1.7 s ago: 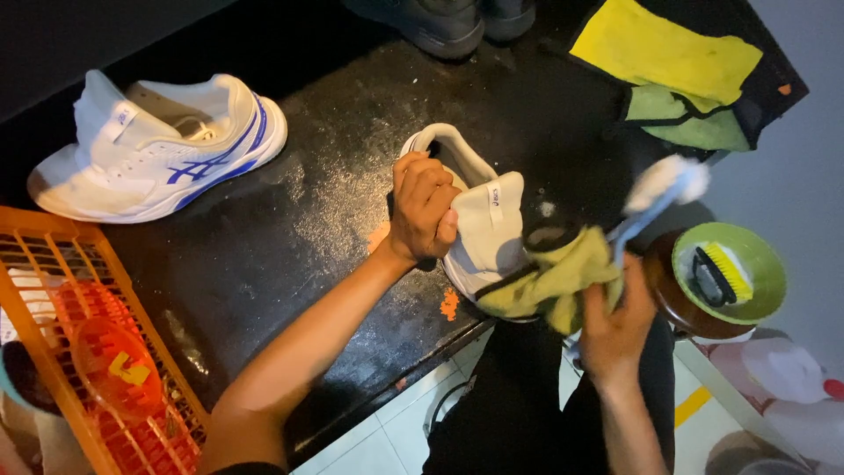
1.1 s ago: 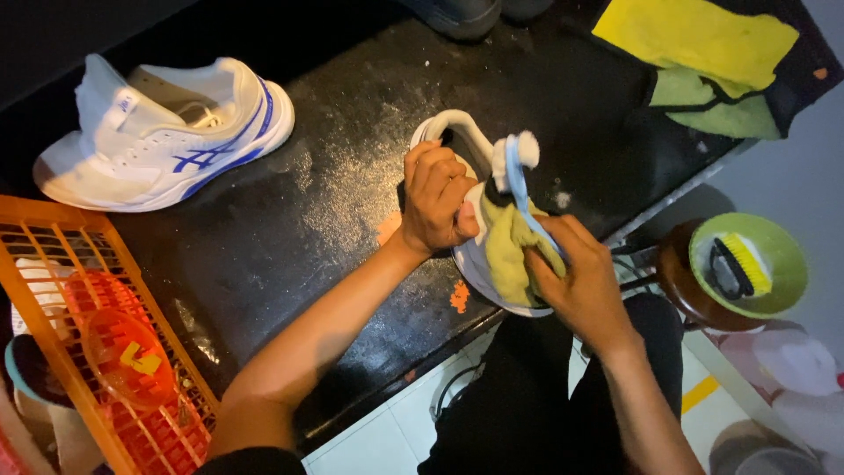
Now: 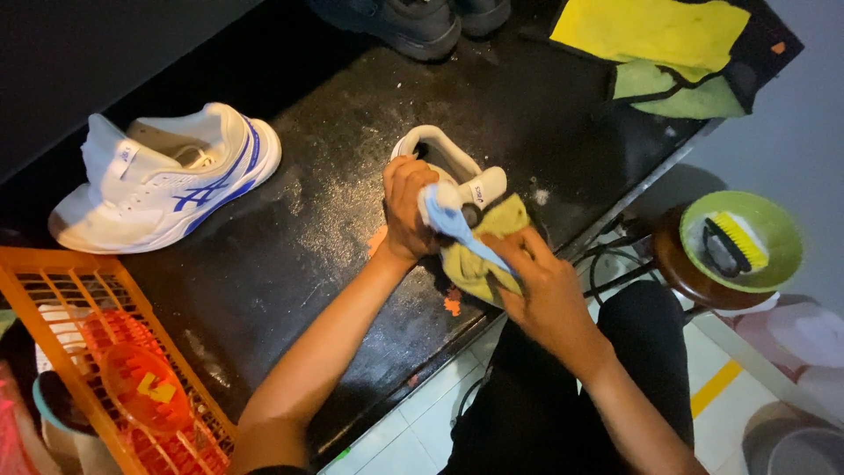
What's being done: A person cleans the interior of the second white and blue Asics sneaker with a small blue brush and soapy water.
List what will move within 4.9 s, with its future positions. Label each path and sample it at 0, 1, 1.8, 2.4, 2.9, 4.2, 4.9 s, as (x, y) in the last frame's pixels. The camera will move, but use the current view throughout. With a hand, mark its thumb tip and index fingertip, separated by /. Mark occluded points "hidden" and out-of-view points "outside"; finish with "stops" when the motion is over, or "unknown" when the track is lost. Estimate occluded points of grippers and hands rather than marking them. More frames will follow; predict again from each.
white and blue Asics sneaker: (459, 191) (467, 215) (465, 219) (459, 219) (466, 206) (456, 229) (448, 232)
blue brush with white bristles: (472, 240) (533, 204) (638, 223) (515, 272) (444, 321) (525, 248) (546, 171)
olive-yellow cloth with dark trim: (483, 253) (495, 236) (592, 269) (533, 279) (475, 294) (542, 272) (552, 120)
left hand: (457, 205)/(444, 189) (439, 213)/(441, 182) (434, 221)/(433, 188) (444, 226)/(431, 201) (435, 216)/(433, 190) (441, 227)/(415, 205) (432, 227)/(413, 200)
right hand: (497, 281)/(483, 240) (533, 256)/(529, 213) (623, 271)/(620, 251) (517, 304)/(519, 271) (465, 345)/(457, 301) (546, 290)/(533, 265) (535, 200)/(548, 173)

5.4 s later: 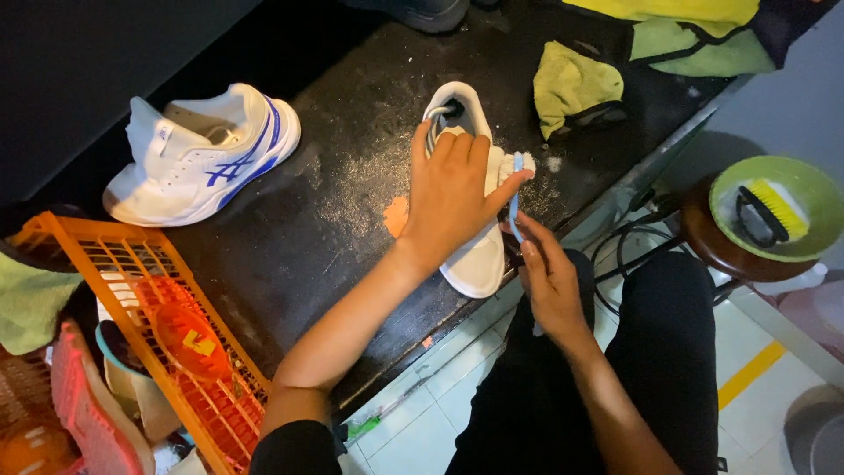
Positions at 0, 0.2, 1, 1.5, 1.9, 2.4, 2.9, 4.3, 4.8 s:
white and blue Asics sneaker: (472, 198) (493, 198) (480, 204) (453, 199) (450, 205) (459, 189) (498, 198) (509, 226) (519, 227)
blue brush with white bristles: (514, 215) (557, 212) (549, 232) (587, 228) (610, 233) (597, 236) (570, 233) (568, 192) (576, 200)
metal spring shoe tree with black ends: (437, 121) (459, 114) (463, 122) (465, 128) (466, 122) (464, 99) (499, 117) hidden hidden
left hand: (529, 176)/(482, 156) (551, 165)/(501, 149) (481, 163)/(479, 159) (446, 172)/(442, 169) (438, 187)/(430, 187) (444, 171)/(430, 169) (505, 194)/(508, 179) (540, 143)/(572, 133) (536, 135)/(565, 130)
right hand: (535, 245)/(525, 215) (567, 240)/(557, 213) (560, 261)/(556, 223) (587, 263)/(598, 224) (608, 270)/(616, 236) (595, 273)/(599, 233) (581, 262)/(578, 223) (573, 232)/(573, 193) (585, 239)/(579, 206)

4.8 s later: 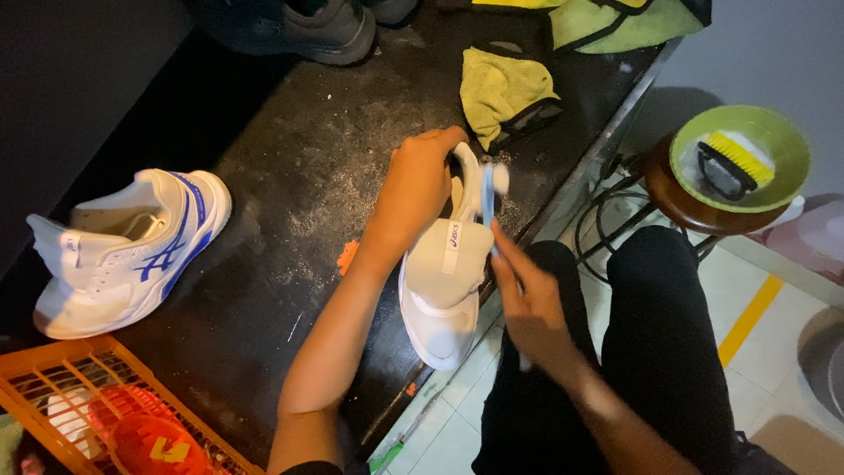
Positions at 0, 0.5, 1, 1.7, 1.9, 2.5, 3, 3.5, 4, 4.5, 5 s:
white and blue Asics sneaker: (446, 257) (449, 262) (449, 263) (452, 264) (448, 266) (451, 262) (457, 260) (455, 260) (458, 260) (452, 259) (421, 266)
blue brush with white bristles: (491, 222) (497, 216) (496, 206) (491, 198) (492, 243) (489, 194) (484, 192) (487, 188) (484, 200) (495, 200) (491, 242)
left hand: (440, 163)/(466, 151) (441, 169)/(464, 153) (438, 170)/(460, 154) (430, 173)/(453, 164) (431, 179)/(454, 166) (442, 165)/(465, 151) (441, 165)/(464, 151) (440, 163)/(461, 149) (442, 167)/(462, 152) (441, 166)/(463, 151) (447, 169)/(474, 150)
right hand: (506, 262)/(497, 225) (515, 257)/(503, 220) (513, 245)/(500, 206) (504, 242)/(498, 202) (505, 290)/(496, 254) (502, 252)/(490, 220) (503, 237)/(494, 198) (504, 229)/(495, 187) (504, 250)/(494, 204) (512, 236)/(501, 196) (507, 284)/(500, 244)

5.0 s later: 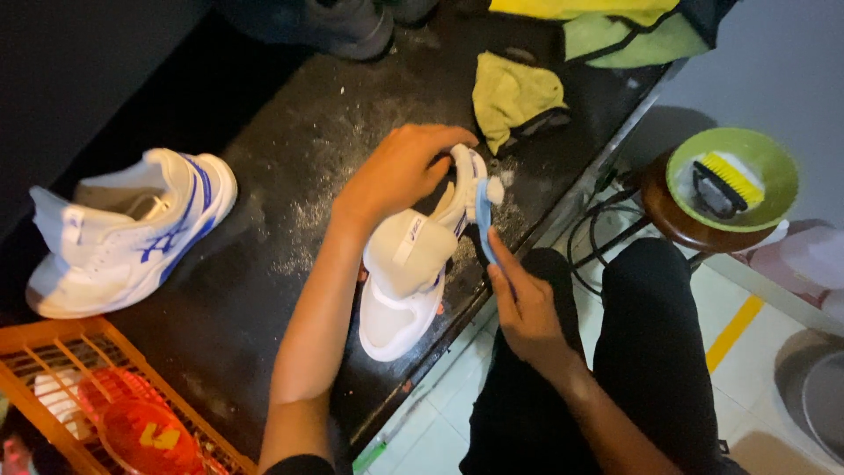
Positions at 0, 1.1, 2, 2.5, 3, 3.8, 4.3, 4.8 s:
white and blue Asics sneaker: (415, 253) (402, 264) (373, 206) (382, 202) (362, 211) (358, 220) (368, 229) (375, 220)
blue brush with white bristles: (485, 235) (480, 255) (475, 260) (478, 228) (487, 213) (503, 274) (476, 177) (477, 176)
metal spring shoe tree with black ends: hidden hidden (426, 162) (436, 160) (435, 169) (434, 174) (427, 178) (440, 188)
left hand: (448, 158)/(475, 141) (426, 178)/(443, 177) (401, 172)/(419, 158) (429, 169)/(444, 155) (426, 176)/(435, 168) (415, 181)/(424, 173) (421, 182)/(418, 179) (449, 190)/(444, 192)
right hand: (498, 278)/(493, 238) (494, 296)/(486, 258) (489, 296)/(479, 256) (486, 268)/(483, 233) (519, 267)/(492, 224) (536, 301)/(508, 270) (430, 231)/(465, 193) (441, 221)/(468, 178)

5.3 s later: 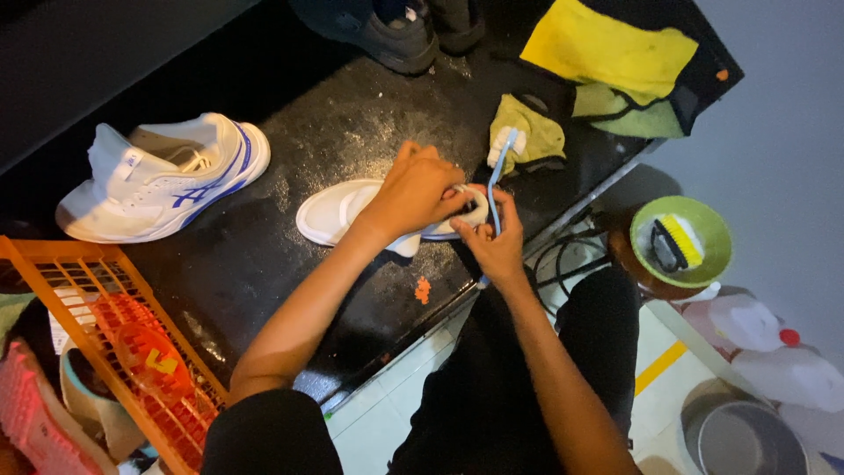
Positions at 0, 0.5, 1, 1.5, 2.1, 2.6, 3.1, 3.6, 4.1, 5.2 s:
blue brush with white bristles: (492, 189) (495, 188) (492, 187) (490, 181) (489, 224) (476, 183) (475, 178) (479, 182) (485, 178) (479, 183)
metal spring shoe tree with black ends: hidden hidden hidden (441, 189) (512, 163) (430, 137) (296, 60) (277, 85) (281, 99) (281, 99)
left hand: (465, 197)/(448, 201) (471, 195)/(456, 199) (466, 200)/(451, 215) (445, 183)/(436, 206) (516, 167)/(510, 176) (437, 133)/(437, 135) (347, 64)/(349, 54) (316, 86)/(316, 62) (432, 237)/(415, 164) (383, 188)/(368, 172)
right hand: (454, 222)/(480, 191) (462, 218)/(486, 188) (462, 218)/(484, 186) (455, 214)/(480, 184) (468, 222)/(486, 190) (443, 218)/(463, 185) (444, 212)/(468, 177) (447, 213)/(464, 179) (453, 206)/(473, 179) (453, 208)/(477, 182)

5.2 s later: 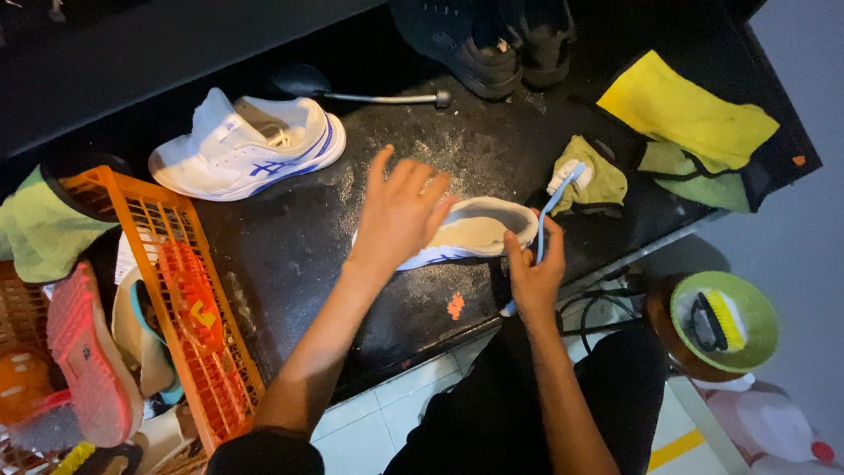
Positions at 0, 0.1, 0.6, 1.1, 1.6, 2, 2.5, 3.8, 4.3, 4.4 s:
white and blue Asics sneaker: (446, 232) (451, 232) (447, 229) (449, 203) (441, 220) (450, 220) (468, 196) (490, 229) stops
blue brush with white bristles: (542, 218) (559, 215) (542, 197) (538, 221) (528, 220) (528, 207) (648, 270) (683, 342) (699, 348) (705, 356)
left hand: (455, 201)/(444, 184) (433, 199)/(423, 189) (446, 259)/(456, 251) (443, 245)/(442, 247) (462, 262)/(463, 242) (441, 250)/(465, 182) (453, 221)/(461, 168) (478, 248)/(489, 200) stops
right hand: (511, 236)/(540, 216) (520, 227)/(554, 213) (522, 224)/(533, 211) (513, 244)/(527, 231) (516, 241)/(523, 231) (525, 232)/(533, 220) (646, 296)/(648, 284) (674, 371)/(684, 367) (698, 365)/(698, 352) (710, 365)/(709, 357)

